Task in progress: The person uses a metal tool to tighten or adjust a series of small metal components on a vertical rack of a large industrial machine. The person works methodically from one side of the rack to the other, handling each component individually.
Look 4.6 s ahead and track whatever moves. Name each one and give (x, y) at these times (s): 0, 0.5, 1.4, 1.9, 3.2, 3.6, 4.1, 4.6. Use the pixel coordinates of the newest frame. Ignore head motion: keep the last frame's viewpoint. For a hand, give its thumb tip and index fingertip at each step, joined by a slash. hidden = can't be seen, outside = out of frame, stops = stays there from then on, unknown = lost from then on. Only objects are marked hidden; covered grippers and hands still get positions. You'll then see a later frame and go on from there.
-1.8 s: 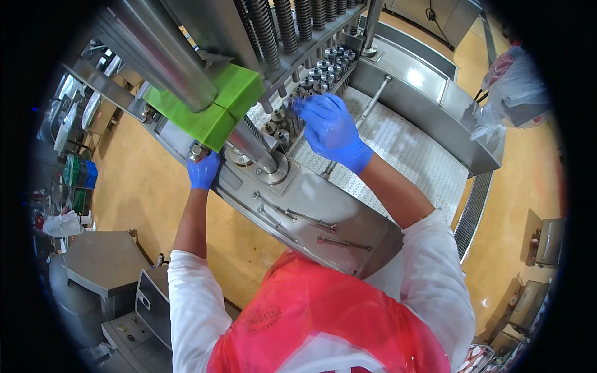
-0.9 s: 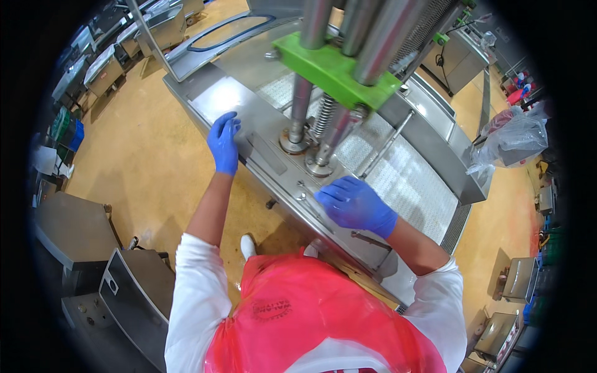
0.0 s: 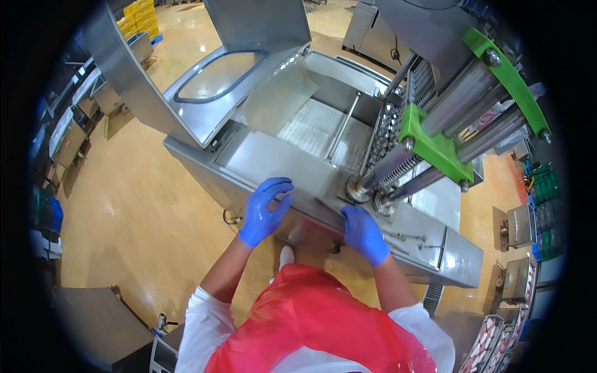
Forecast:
thin metal rod tool: (330, 208) (327, 203) (351, 204) (355, 204) (338, 214) (336, 212) (361, 135) hidden
round steel needle holder: hidden hidden hidden hidden (397, 115) (402, 99) (407, 97) (411, 96)
left hand: (288, 197)/(290, 188) (354, 129)/(359, 121) (345, 118)/(353, 116) (320, 97)/(322, 101) (393, 117)/(395, 116) (399, 106)/(404, 100) (406, 104)/(410, 93) (407, 103)/(409, 100)
right hand: (348, 221)/(347, 212) (339, 212)/(340, 207) (353, 216)/(357, 211) (353, 211)/(359, 207) (327, 220)/(340, 217) (327, 216)/(339, 214) (359, 140)/(355, 142) (378, 99)/(373, 96)

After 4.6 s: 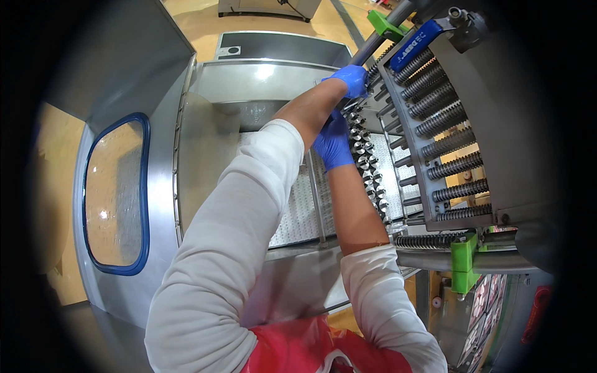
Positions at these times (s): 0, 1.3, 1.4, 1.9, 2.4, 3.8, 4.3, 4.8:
round steel needle holder: (367, 82) (378, 76) (379, 74) (377, 77) (378, 78) (367, 86) (367, 90) (358, 95)
left hand: (364, 94)/(364, 87) (380, 81)/(375, 78) (380, 79)/(376, 76) (378, 80)/(375, 77) (379, 82)/(374, 77) (373, 95)/(367, 84) (371, 98)/(364, 88) (361, 103)/(354, 87)
right hand: (328, 106)/(320, 103) (346, 89)/(337, 82) (346, 87)/(337, 81) (348, 89)/(338, 83) (352, 86)/(338, 80) (309, 153)/(305, 151) (342, 275)/(350, 271) (340, 283)/(351, 279)

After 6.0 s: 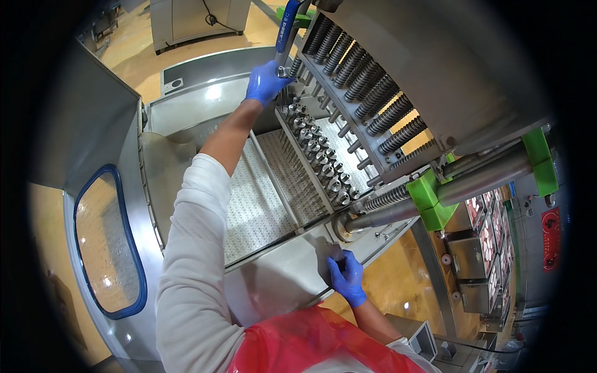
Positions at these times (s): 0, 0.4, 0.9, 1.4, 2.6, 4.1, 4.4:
thin metal rod tool: (340, 258) (339, 259) (340, 260) (340, 260) (338, 256) (254, 93) (266, 98)
round steel needle holder: (283, 72) (288, 81) (291, 87) (292, 80) (287, 96) hidden hidden
left hand: (294, 79)/(278, 73) (295, 89)/(289, 77) (295, 92)/(289, 82) (300, 86)/(289, 74) (293, 89)/(285, 86) (232, 102)/(231, 94) (265, 84)/(263, 78)
right hand: (328, 260)/(336, 254) (328, 262)/(336, 254) (328, 262)/(336, 255) (328, 263)/(336, 255) (326, 257)/(333, 250) (267, 80)/(272, 84) (269, 86)/(270, 87)

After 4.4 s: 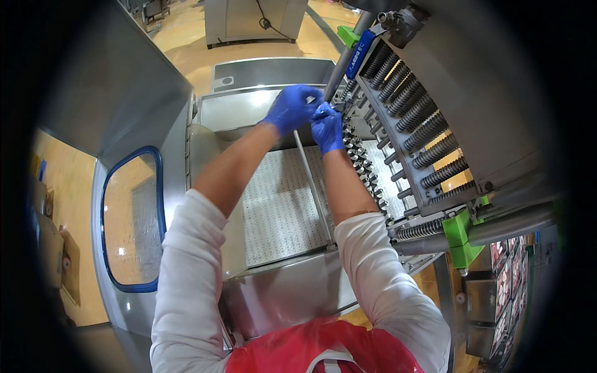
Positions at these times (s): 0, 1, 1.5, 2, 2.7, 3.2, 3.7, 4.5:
thin metal rod tool: (319, 112) (357, 224) (373, 285) (371, 294) (373, 290) (372, 287) (372, 290) (373, 282)
round steel needle holder: hidden hidden (340, 127) (344, 120) (351, 108) (351, 108) (348, 125) (320, 69)
left hand: (322, 100)/(320, 93) (363, 69)/(358, 64) (341, 136)/(337, 128) (349, 128)/(344, 120) (357, 116)/(352, 108) (356, 117)/(354, 110) (350, 126)/(346, 120) (333, 80)/(330, 74)
right hand: (323, 100)/(325, 102) (300, 145)/(298, 144) (360, 288)/(369, 281) (363, 289)/(369, 287) (363, 287)/(370, 285) (362, 286)/(370, 283) stops

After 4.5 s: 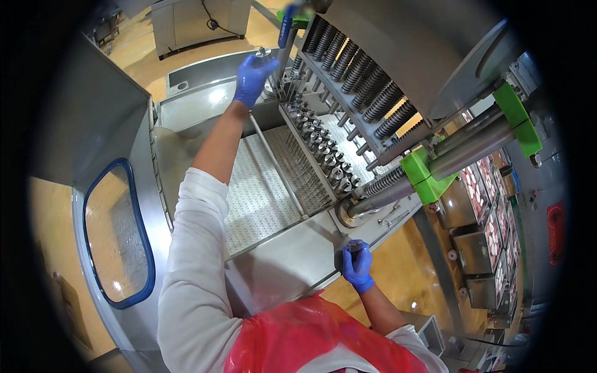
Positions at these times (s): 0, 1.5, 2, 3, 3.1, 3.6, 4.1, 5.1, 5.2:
round steel needle holder: (262, 55) (294, 85) (295, 85) (299, 87) (302, 87) (303, 87) (299, 87) (272, 63) (271, 62)
left hand: (276, 63)/(272, 57) (300, 93)/(294, 82) (301, 98)/(296, 88) (307, 92)/(304, 87) (307, 93)/(303, 88) (308, 93)/(305, 87) (305, 94)/(301, 90) (282, 71)/(279, 71) (279, 68)/(275, 68)

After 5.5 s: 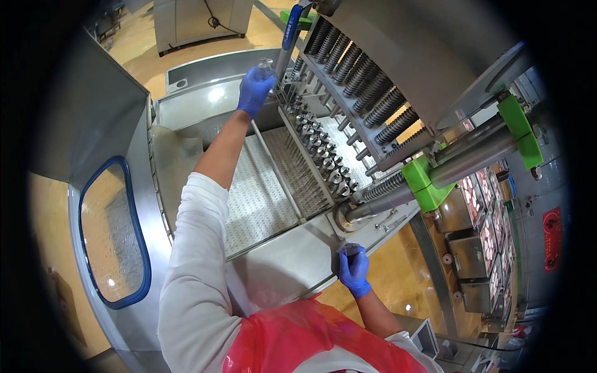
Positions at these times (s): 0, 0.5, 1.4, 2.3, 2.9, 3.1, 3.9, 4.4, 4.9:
round steel needle holder: (266, 67) (290, 78) (295, 80) (294, 82) (295, 84) (296, 83) (300, 85) (300, 89) (296, 86)
left hand: (274, 78)/(270, 72) (293, 90)/(291, 81) (298, 93)/(295, 86) (298, 94)/(291, 88) (300, 97)/(297, 85) (300, 98)/(299, 86) (303, 98)/(299, 88) (303, 101)/(299, 92) (300, 99)/(295, 89)

